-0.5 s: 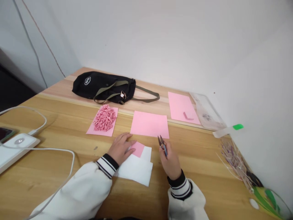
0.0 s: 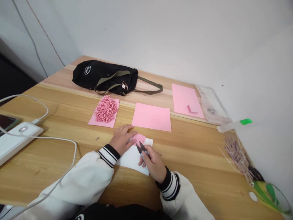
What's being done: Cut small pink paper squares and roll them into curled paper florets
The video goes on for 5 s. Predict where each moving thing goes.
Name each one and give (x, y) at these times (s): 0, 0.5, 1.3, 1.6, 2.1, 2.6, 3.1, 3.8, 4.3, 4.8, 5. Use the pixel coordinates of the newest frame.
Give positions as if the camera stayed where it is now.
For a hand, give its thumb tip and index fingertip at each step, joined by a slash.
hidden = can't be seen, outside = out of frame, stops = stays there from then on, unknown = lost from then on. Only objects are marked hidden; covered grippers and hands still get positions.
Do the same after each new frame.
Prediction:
small pink paper square: (140, 139) (139, 139) (136, 135) (135, 134) (135, 139) (135, 139) (135, 139) (133, 142) (134, 133) (136, 140) (139, 137)
blue-handled thread snips: (143, 151) (143, 153) (144, 151) (153, 146) (156, 150) (155, 153) (156, 149) (161, 143) (151, 142) (153, 145) (155, 145)
white tissue sheet: (133, 160) (133, 160) (133, 160) (133, 160) (137, 164) (138, 169) (136, 166) (135, 168) stops
left hand: (135, 140)/(137, 133) (135, 139)/(136, 134) (131, 136)/(132, 128) (130, 136)/(131, 127) (130, 141)/(132, 131) (132, 142)/(132, 133) (132, 142)/(132, 135) (132, 144)/(131, 139) (132, 134)/(130, 133) (136, 139)/(134, 141) (139, 140)/(138, 144)
right hand: (142, 152)/(138, 151) (142, 154)/(139, 154) (143, 153)/(140, 152) (148, 154)/(150, 145) (155, 158)/(151, 149) (151, 158)/(148, 152) (151, 154)/(151, 151) (156, 144)/(156, 140) (150, 134)/(146, 135) (145, 140)/(148, 145) (148, 139)/(151, 144)

